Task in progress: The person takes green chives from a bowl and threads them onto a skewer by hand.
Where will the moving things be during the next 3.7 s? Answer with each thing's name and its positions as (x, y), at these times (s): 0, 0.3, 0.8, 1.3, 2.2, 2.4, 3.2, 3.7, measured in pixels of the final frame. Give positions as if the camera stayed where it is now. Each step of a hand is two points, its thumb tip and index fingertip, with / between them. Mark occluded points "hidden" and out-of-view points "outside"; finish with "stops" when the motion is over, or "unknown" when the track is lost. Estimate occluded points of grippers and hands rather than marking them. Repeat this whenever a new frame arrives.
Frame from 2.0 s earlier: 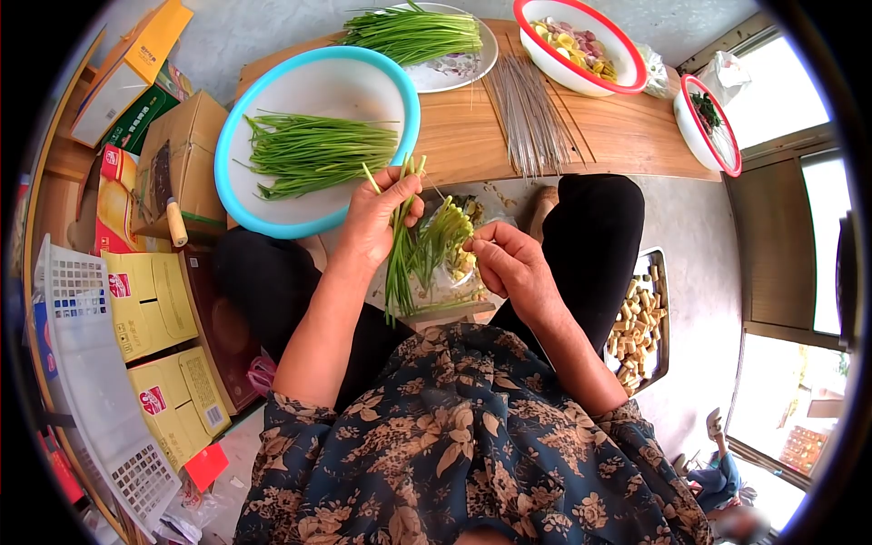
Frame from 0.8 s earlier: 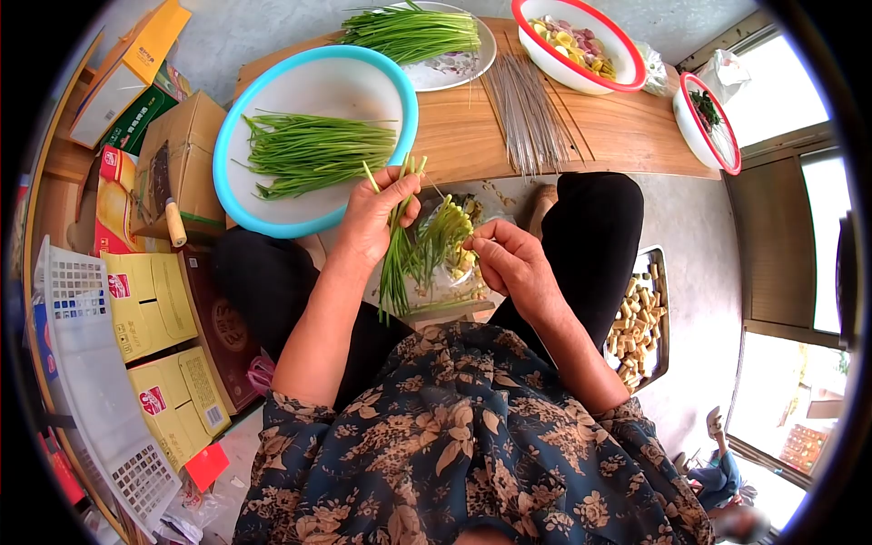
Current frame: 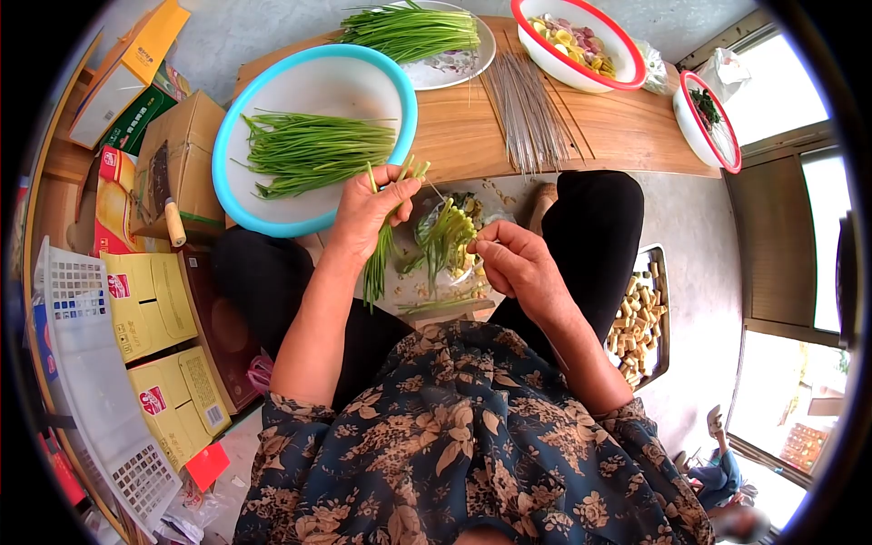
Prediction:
metal skewer threaded with chives: (446, 233) (445, 229) (447, 226) (441, 231) (441, 231) (440, 231) (441, 229) (483, 201)
left hand: (416, 181)/(418, 182) (433, 196)/(434, 193) (420, 179)/(428, 178) (409, 174)/(418, 172) (411, 173)/(420, 176) (412, 174)/(421, 177) (429, 191)/(435, 190) (384, 156)/(400, 152)

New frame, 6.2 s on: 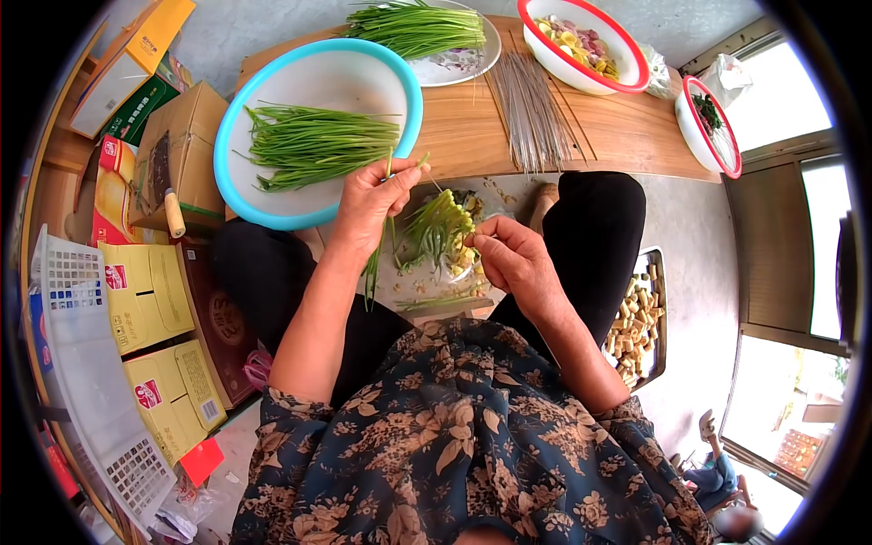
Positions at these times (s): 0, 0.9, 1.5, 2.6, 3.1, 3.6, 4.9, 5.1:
metal skewer threaded with chives: (440, 225) (441, 218) (446, 221) hidden (437, 224) (440, 218) (428, 242) (428, 242)
small bunch of green chives: (380, 232) (385, 240) (386, 223) (389, 223) (392, 210) hidden hidden hidden
left hand: (415, 171)/(423, 167) (434, 182)/(441, 179) (407, 164)/(414, 161) (414, 169)/(419, 166) (416, 171)/(419, 170) (431, 185)/(436, 177) (450, 224)/(452, 220) (449, 226)/(452, 216)

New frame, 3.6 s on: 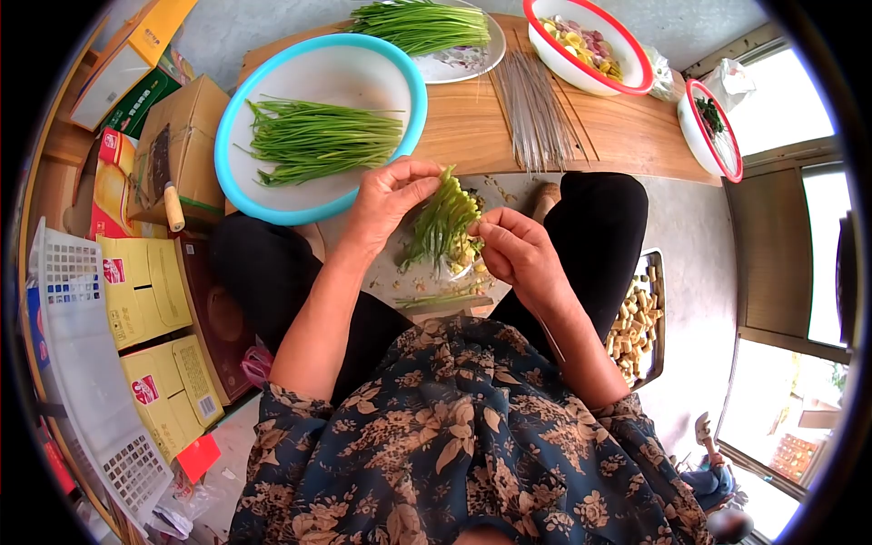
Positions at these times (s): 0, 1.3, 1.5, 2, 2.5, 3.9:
metal skewer threaded with chives: (444, 215) (431, 240) (431, 239) (485, 217) (479, 215) (487, 216)
left hand: (435, 182)/(440, 174) (454, 222)/(455, 218) (453, 224)/(456, 213) (416, 181)/(419, 176) (374, 120)/(378, 98) (417, 70)/(427, 65)
right hand: (485, 225)/(475, 235) (483, 243)/(469, 254) (482, 237)/(471, 250) (514, 231)/(505, 240) (513, 228)/(504, 236) (521, 231)/(512, 238)

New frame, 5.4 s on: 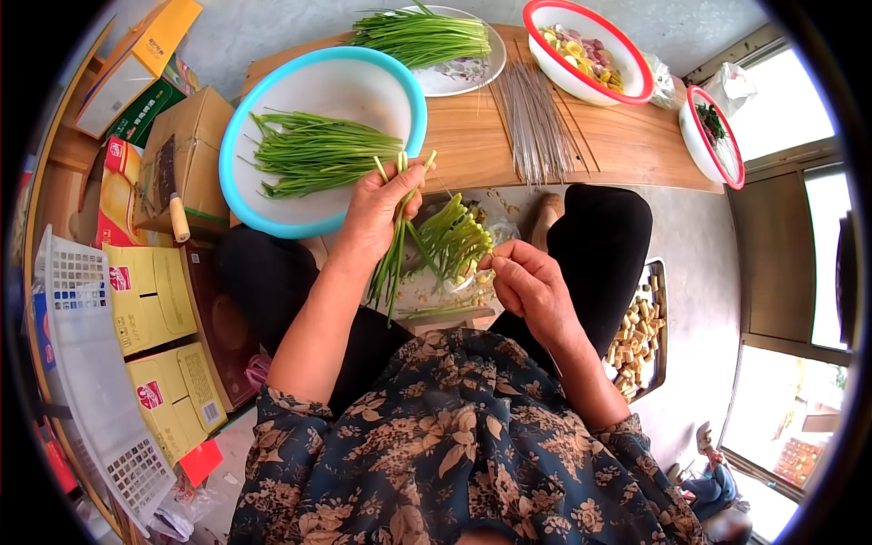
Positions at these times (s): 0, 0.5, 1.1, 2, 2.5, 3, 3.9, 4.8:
left hand: (419, 169)/(428, 164) (418, 172)/(425, 168) (433, 176)/(441, 174) (418, 171)/(423, 168) (419, 171)/(426, 169) (418, 173)/(423, 172) (437, 187)/(443, 186) (412, 167)/(426, 166)

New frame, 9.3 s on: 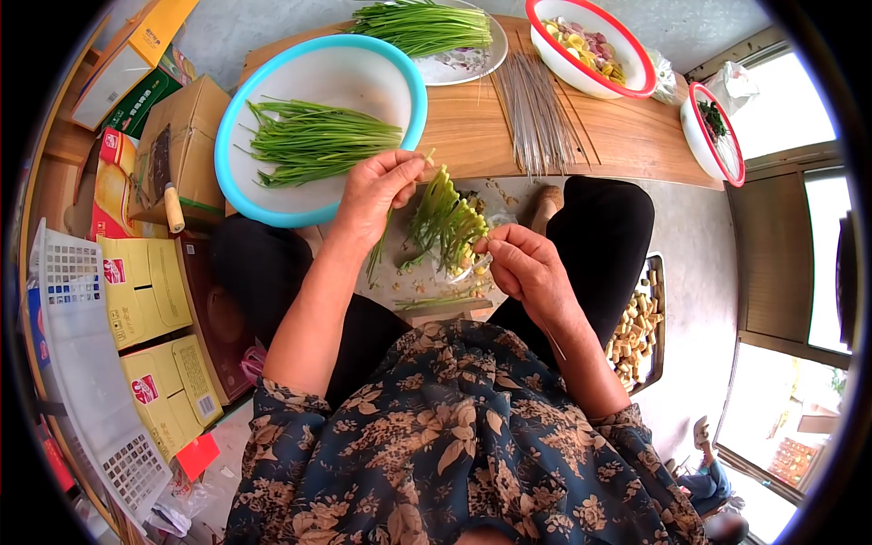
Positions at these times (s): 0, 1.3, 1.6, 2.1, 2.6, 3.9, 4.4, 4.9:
metal skewer threaded with chives: (447, 219) (471, 219) (472, 220) (473, 221) (477, 217) (446, 220) hidden hidden
small bunch of green chives: hidden (323, 139) (325, 139) (311, 118) (395, 217) (395, 228) stops
left hand: (418, 161)/(426, 164) (376, 146)/(377, 138) (379, 141)/(376, 134) (294, 61)/(303, 49) (411, 136)/(421, 132) (412, 156)/(422, 157) (412, 157)/(423, 157) unknown
right hand: (494, 243)/(479, 251) (510, 231)/(499, 238) unknown

